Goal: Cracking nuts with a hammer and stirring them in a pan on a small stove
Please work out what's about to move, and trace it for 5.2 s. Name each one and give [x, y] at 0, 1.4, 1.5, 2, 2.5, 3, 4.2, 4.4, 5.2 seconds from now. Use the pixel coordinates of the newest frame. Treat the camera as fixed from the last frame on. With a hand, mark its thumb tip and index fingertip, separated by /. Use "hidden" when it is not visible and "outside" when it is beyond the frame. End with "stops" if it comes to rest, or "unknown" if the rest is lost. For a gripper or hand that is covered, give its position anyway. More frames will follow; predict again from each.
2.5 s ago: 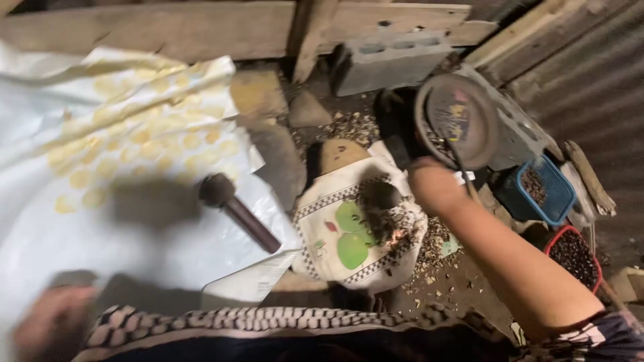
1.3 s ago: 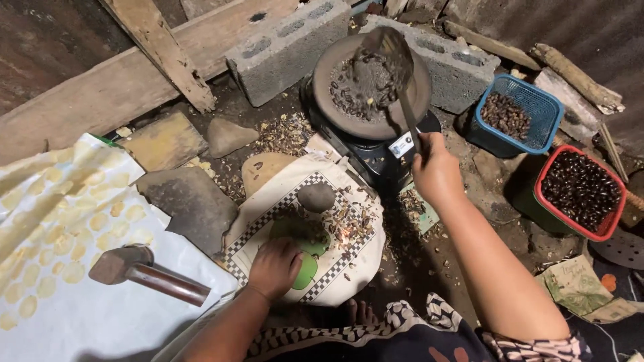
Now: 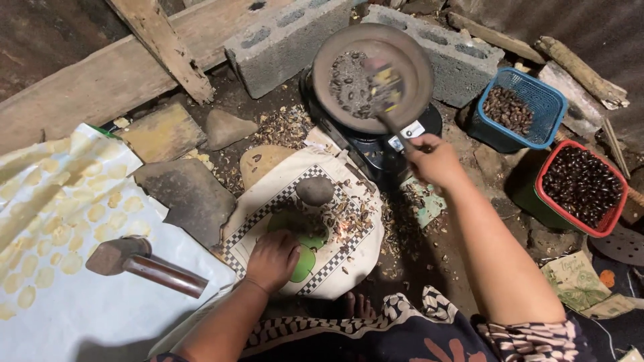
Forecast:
perforated metal skimmer with wooden handle: [383, 114] [387, 92] [388, 91] [415, 80] [401, 96] [393, 112] [383, 111] [384, 109] [373, 104]
small batch of roasted nuts: hidden hidden hidden hidden hidden hidden [372, 88] [375, 91] [357, 91]
left hand: [300, 248]/[295, 244] [295, 249]/[290, 244] [295, 249]/[290, 245] [295, 248]/[289, 244] [296, 247]/[289, 246] [297, 247]/[289, 245] [296, 246]/[288, 245] [296, 246]/[290, 244] [272, 171]/[283, 179]
right hand: [409, 153]/[410, 144] [410, 139]/[411, 131] [416, 136]/[413, 130] [427, 149]/[429, 123] [429, 160]/[426, 137] [433, 159]/[429, 142] [421, 157]/[424, 144] [423, 158]/[426, 145] [421, 162]/[422, 148]

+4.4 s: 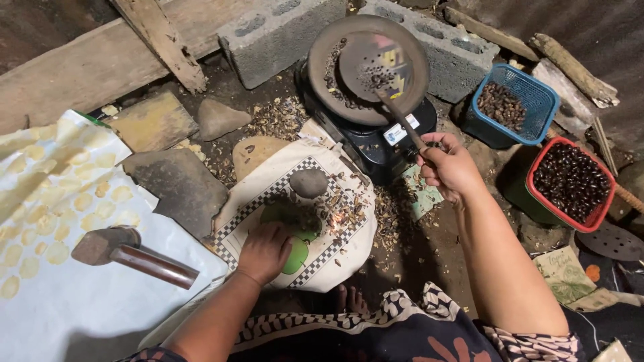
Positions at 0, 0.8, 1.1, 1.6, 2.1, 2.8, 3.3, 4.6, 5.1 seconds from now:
perforated metal skimmer with wooden handle: [383, 98] [373, 92] [332, 106] [376, 97] stops
round grey pounding stone: [308, 182] [308, 182] [308, 182] [308, 182] [305, 181] [335, 176] [328, 177] [308, 205] [307, 206]
small batch of roasted nuts: [376, 78] [359, 78] [307, 92] [277, 202] stops
left hand: [292, 238]/[285, 235] [268, 161]/[279, 169] [258, 116]/[284, 116] [242, 184]/[248, 184] [288, 220]/[285, 210] [284, 216]/[283, 211] [281, 216]/[282, 211] [276, 215]/[277, 212] [288, 215]/[286, 208]
right hand: [423, 149]/[426, 136] [421, 153]/[422, 139] [420, 190]/[411, 162] [357, 133]/[349, 144] [312, 202]/[302, 175] [337, 185]/[338, 162] [329, 184]/[327, 165] [300, 215]/[311, 193] [313, 218]/[315, 196]

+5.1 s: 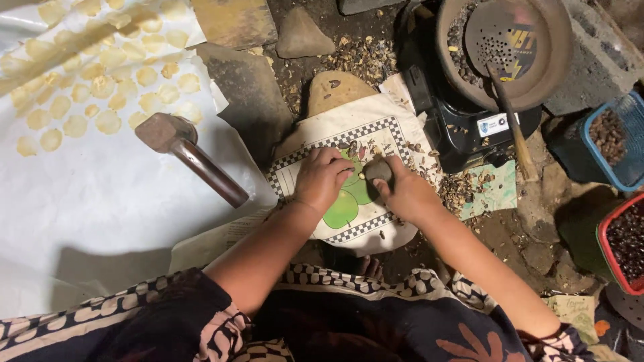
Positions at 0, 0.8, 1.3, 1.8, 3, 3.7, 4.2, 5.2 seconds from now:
round grey pounding stone: [377, 172] [359, 161] [347, 160] [355, 160] [405, 166] [418, 180] stops
small batch of roasted nuts: [356, 154] [356, 154] [356, 154] [356, 154] [356, 154] [362, 171] [359, 172] [368, 180]
left hand: [349, 174]/[351, 166] [333, 168]/[333, 164] [331, 168]/[327, 164] [335, 165]/[335, 162] [446, 100]/[450, 89] [357, 163]/[359, 164] [350, 162]/[353, 159] [369, 184]/[371, 186]
right hand: [380, 186]/[387, 165] [358, 178]/[363, 155] [351, 178]/[353, 150] [355, 176]/[362, 154] [408, 163]/[404, 156] [380, 182]/[372, 179] [377, 186]/[385, 176] [568, 87]/[561, 86]

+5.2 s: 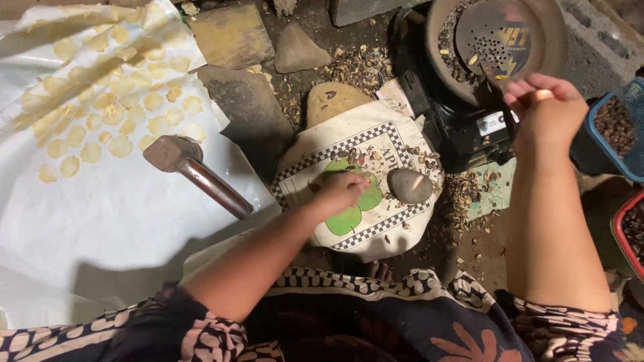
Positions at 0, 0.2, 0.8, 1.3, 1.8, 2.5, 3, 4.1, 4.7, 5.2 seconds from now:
short metal hammer: [195, 171] [195, 171] [177, 168] [108, 132] [148, 140] [147, 153] [113, 135] [114, 149] [25, 144] [76, 143]
small batch of roasted nuts: [360, 182] [338, 156] hidden hidden hidden hidden hidden hidden hidden hidden
left hand: [362, 186]/[365, 188] [342, 146]/[358, 149] [73, 153]/[77, 147] [158, 154]/[152, 150] [118, 163]/[121, 157] [93, 197]/[91, 190] [134, 157]/[124, 143] [105, 199]/[107, 192] [113, 169]/[101, 157] [79, 184]/[73, 170]
right hand: [543, 80]/[536, 80] [539, 90]/[542, 75] [173, 177]/[200, 152] [136, 141]/[148, 139] [160, 147]/[190, 138] [159, 165]/[184, 146] [133, 146]/[165, 140] [133, 153]/[157, 135] [75, 136]/[80, 137] [105, 149]/[130, 129]

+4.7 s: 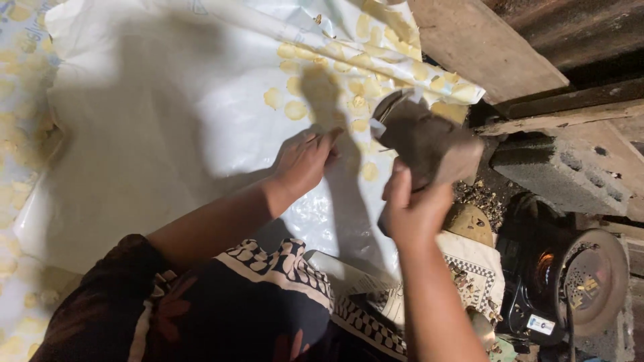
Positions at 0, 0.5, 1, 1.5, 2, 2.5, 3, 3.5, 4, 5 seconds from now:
perforated metal skimmer with wooden handle: [570, 307] [570, 307] [570, 307] [570, 307] [570, 307] [569, 322] [614, 343] [628, 331] [595, 322] [618, 337]
short metal hammer: [423, 166] [380, 149] [372, 152] [366, 171] [425, 207] [455, 214] stops
left hand: [330, 153]/[334, 139] [309, 147]/[317, 134] [311, 144]/[316, 135] [303, 149]/[314, 143] [294, 166]/[312, 133] unknown
right hand: [407, 160]/[412, 165] [364, 152]/[388, 154] [358, 157]/[381, 159] [354, 172]/[373, 174] [413, 218]/[420, 222] [556, 361]/outside outside/[591, 361] outside/[594, 356] outside/[574, 352] outside/[587, 361]

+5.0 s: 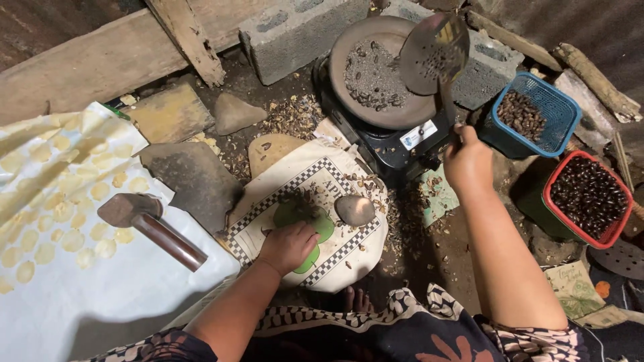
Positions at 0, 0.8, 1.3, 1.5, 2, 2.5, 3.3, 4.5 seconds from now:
perforated metal skimmer with wooden handle: [444, 85] [409, 104] [405, 99] [404, 100] [388, 96] [392, 105] [393, 100] [388, 100]
round grey pounding stone: [354, 209] [354, 209] [354, 209] [354, 209] [354, 209] [354, 209] [354, 209] [326, 198]
left hand: [317, 238]/[306, 239] [315, 238]/[305, 239] [317, 238]/[306, 239] [316, 237]/[305, 238] [317, 237]/[306, 239] [318, 237]/[305, 239] [317, 235]/[305, 238] [303, 217]/[303, 217]
right hand: [451, 147]/[454, 129] [438, 152]/[439, 143] [433, 155]/[434, 144] [434, 157]/[434, 144] [430, 152]/[434, 141] [429, 156]/[432, 146] [430, 155]/[434, 145] [314, 214]/[311, 204]

